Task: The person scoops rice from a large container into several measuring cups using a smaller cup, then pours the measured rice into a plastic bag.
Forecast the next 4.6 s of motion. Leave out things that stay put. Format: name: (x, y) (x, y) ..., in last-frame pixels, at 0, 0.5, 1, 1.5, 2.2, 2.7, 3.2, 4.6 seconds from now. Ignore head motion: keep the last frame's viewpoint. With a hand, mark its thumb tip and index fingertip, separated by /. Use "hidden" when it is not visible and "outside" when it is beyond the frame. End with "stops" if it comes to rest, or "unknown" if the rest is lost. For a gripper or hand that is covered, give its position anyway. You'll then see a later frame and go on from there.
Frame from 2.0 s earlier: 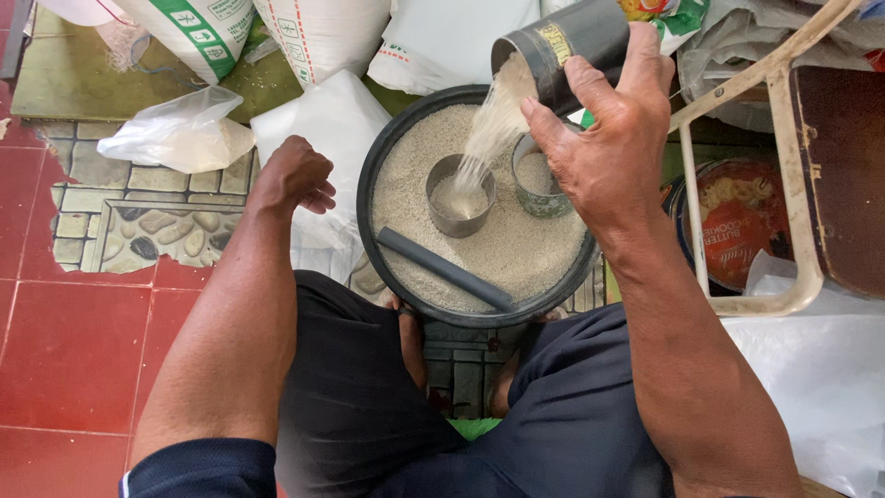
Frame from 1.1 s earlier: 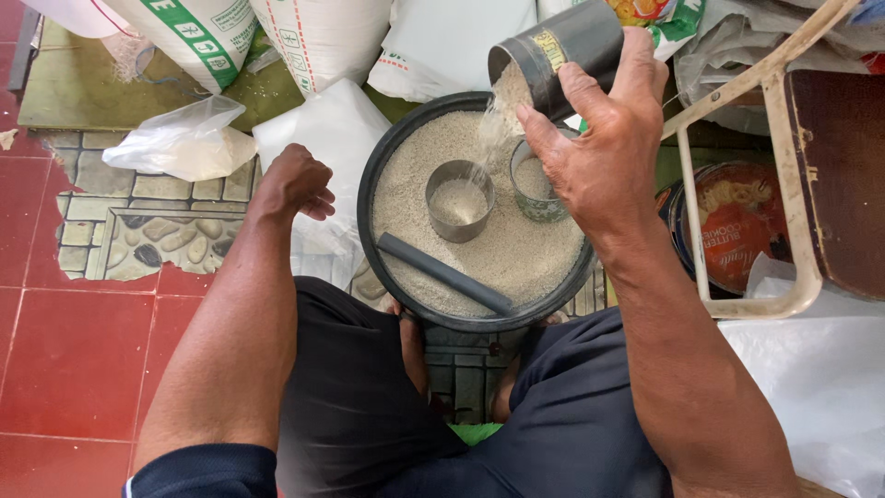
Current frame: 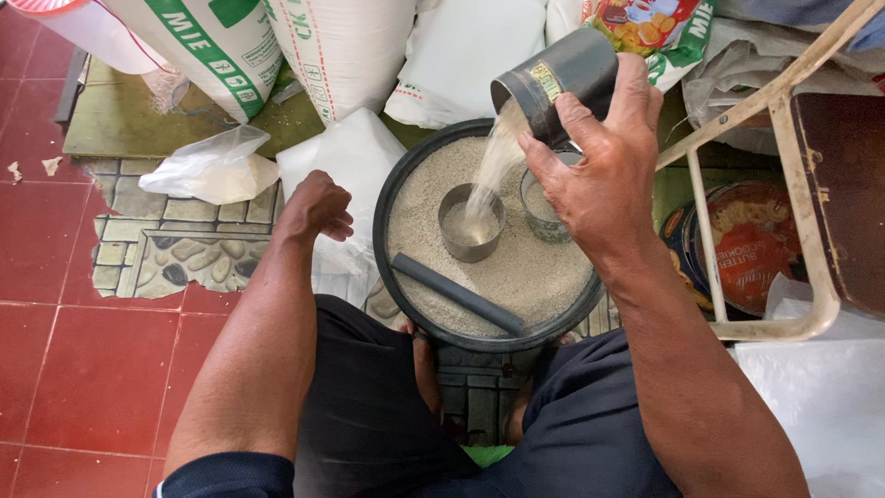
small dark metal measuring cup: (556, 87) (558, 90) (542, 102) (533, 115) (535, 118) (531, 117) (525, 113) (496, 267)
left hand: (338, 213)/(342, 224) (340, 208)/(345, 214) (340, 209)/(345, 215) (341, 218)/(342, 228) (343, 226)/(336, 234) (342, 217)/(342, 227) (335, 209)/(345, 216) (372, 209)/(373, 221)
right hand: (523, 138)/(554, 101) (525, 138)/(557, 105) (512, 151)/(541, 114) (505, 163)/(532, 127) (511, 167)/(536, 134) (509, 165)/(532, 132) (506, 166)/(532, 135) (514, 270)/(523, 265)

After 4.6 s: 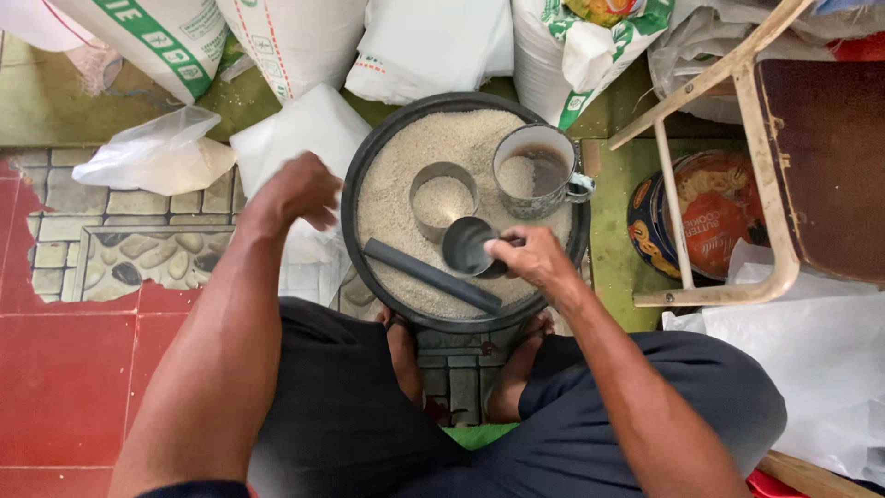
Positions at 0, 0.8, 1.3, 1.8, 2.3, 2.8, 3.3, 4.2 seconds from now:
small dark metal measuring cup: (472, 246) (362, 210) (389, 234) (418, 233) (425, 226) stops
larger steel measuring cup: (444, 201) (442, 199) (411, 162) stops
green and white enamel mug: (534, 172) (534, 172) (534, 172) (534, 172) (523, 169) (525, 183) (503, 216) (539, 189)
left hand: (339, 192)/(340, 204) (343, 216)/(339, 225) (358, 219)/(347, 229) (395, 234)/(390, 243) (473, 276)/(470, 280) (460, 278)/(458, 262) (472, 274)/(467, 264) (415, 222)/(397, 218)
right hand: (490, 249)/(499, 243) (451, 199)/(460, 227) (419, 167)/(421, 188) (585, 165)/(591, 185) (531, 190)/(561, 211) (519, 231)/(527, 239) (498, 257)/(512, 261) (551, 207)/(561, 217)

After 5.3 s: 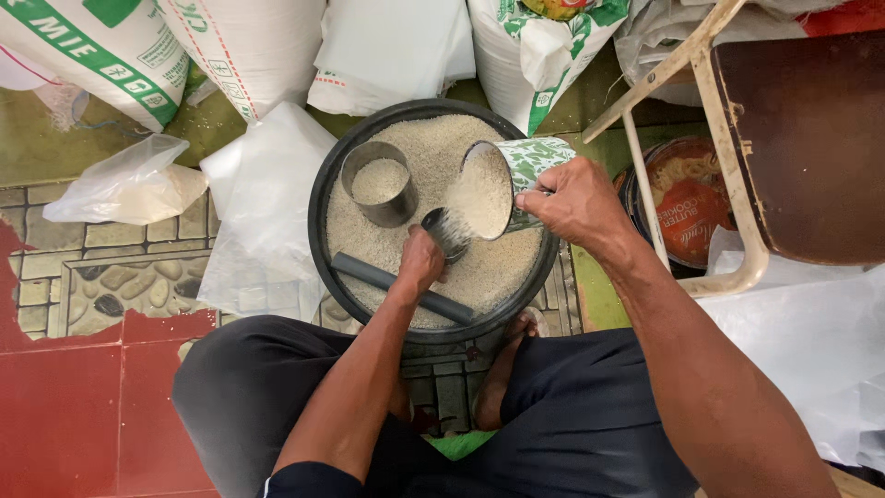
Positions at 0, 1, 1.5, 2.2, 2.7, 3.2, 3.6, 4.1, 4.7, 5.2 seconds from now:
green and white enamel mug: (514, 184) (515, 184) (514, 181) (516, 175) (524, 171) (511, 174) (508, 171) (512, 167) (496, 170) (512, 160)
left hand: (440, 247)/(419, 239) (277, 201)/(283, 212) (246, 177)/(257, 187) (234, 181)/(245, 186) (225, 180)/(238, 183) (225, 182)/(237, 185) (227, 183)/(241, 186) (227, 184)/(241, 187) (226, 183)/(240, 186) (224, 183)/(235, 183)
right hand: (526, 202)/(540, 215) (525, 202)/(542, 213) (518, 201)/(539, 213) (515, 189)/(539, 218) (516, 193)/(554, 217) (506, 201)/(547, 226) (502, 205)/(544, 222) (504, 197)/(540, 221) (491, 211)/(528, 226) (502, 204)/(532, 219)

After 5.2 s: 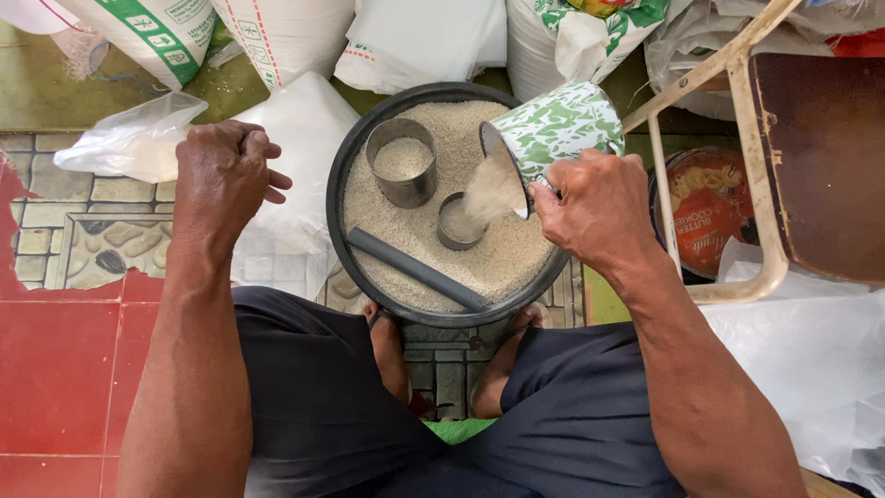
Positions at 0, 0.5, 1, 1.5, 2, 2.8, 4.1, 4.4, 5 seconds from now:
green and white enamel mug: (550, 141) (538, 141) (545, 140) (542, 135) (547, 144) (523, 178) stops
gray plastic leveling pipe: (416, 268) (416, 268) (416, 268) (416, 268) (416, 268) (416, 268) hidden (489, 241) (491, 252)
left hand: (258, 135)/(267, 138) (260, 137)/(266, 139) (261, 138)/(267, 141) (265, 138)/(271, 139) (266, 141)/(274, 142) (340, 186)/(340, 192) (453, 245)/(465, 228) (440, 186)/(433, 184) (429, 210)/(426, 219)
right hand: (534, 186)/(563, 203) (522, 192)/(548, 205) (527, 190)/(551, 205) (522, 192)/(548, 206) (539, 181)/(558, 207) (549, 180)/(562, 195) (443, 267)/(441, 257) (485, 260)/(488, 243) (486, 266)/(491, 254)

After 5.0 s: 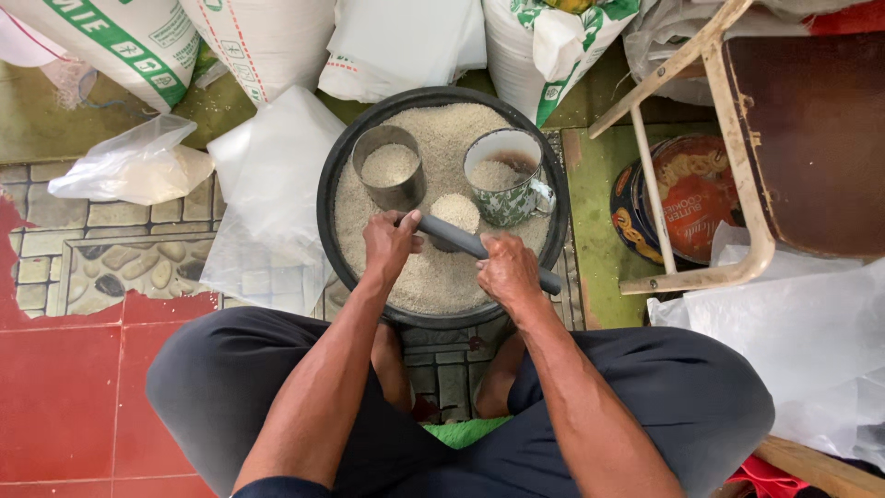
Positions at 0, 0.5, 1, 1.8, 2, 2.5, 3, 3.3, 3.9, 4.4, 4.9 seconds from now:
small dark metal measuring cup: (454, 221) (454, 221) (454, 221) (455, 219) (454, 220) (479, 216) (466, 207) (453, 199) (465, 176) (469, 147) (470, 139)
larger steel measuring cup: (389, 167) (389, 167) (389, 167) (394, 171) (396, 181) (407, 194) (399, 192) stops
gray plastic leveling pipe: (481, 250) (505, 232) (446, 274) (431, 275) stops
left hand: (418, 213)/(416, 222) (409, 217)/(409, 223) (370, 217)/(373, 221) (374, 186)/(363, 180) (386, 224)/(374, 207) (389, 180)/(368, 177) (449, 176)/(455, 185) (438, 160)/(457, 179) (380, 128)/(396, 154) (311, 141)/(312, 166) (278, 127)/(280, 148)
right hand: (479, 265)/(483, 253) (493, 245)/(502, 237) (442, 288)/(443, 275) (429, 240)/(474, 199) (434, 235)/(470, 202) (455, 233)/(500, 195) (431, 233)/(490, 176) (456, 219)/(503, 182) (458, 182)/(479, 170) (462, 152)/(482, 145) (459, 146)/(491, 132)

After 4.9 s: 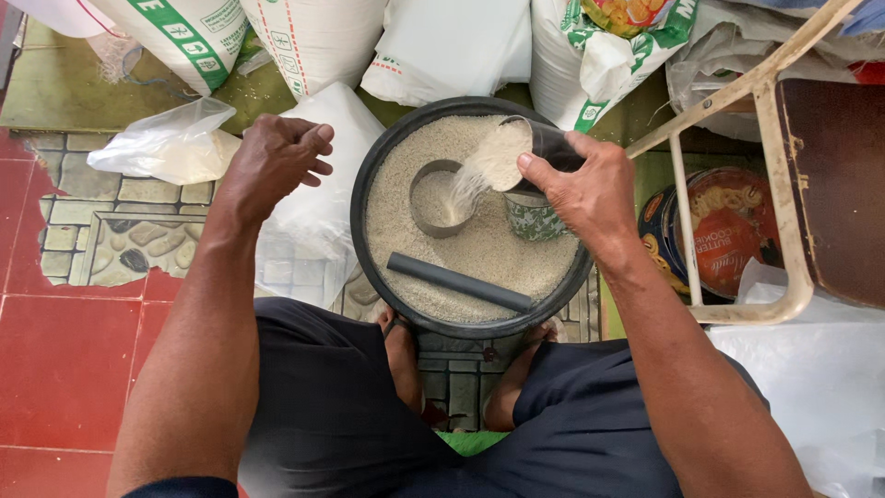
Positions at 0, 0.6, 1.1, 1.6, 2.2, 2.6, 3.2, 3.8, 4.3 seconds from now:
small dark metal measuring cup: (530, 154) (520, 148) (537, 138) (531, 138) (534, 123) (531, 119) (517, 110) (531, 109) (517, 107)
left hand: (337, 123)/(333, 143) (329, 130)/(326, 149) (332, 132)/(323, 146) (326, 136)/(320, 147) (325, 136)/(319, 144) (312, 140)/(317, 155) stops
right hand: (516, 159)/(547, 147) (500, 158)/(546, 130) (510, 149)/(565, 120) (503, 153)/(553, 117) (501, 146)/(555, 106) (498, 149)/(547, 112) (483, 144)/(534, 97) (495, 149)/(547, 102) (482, 150)/(532, 97)

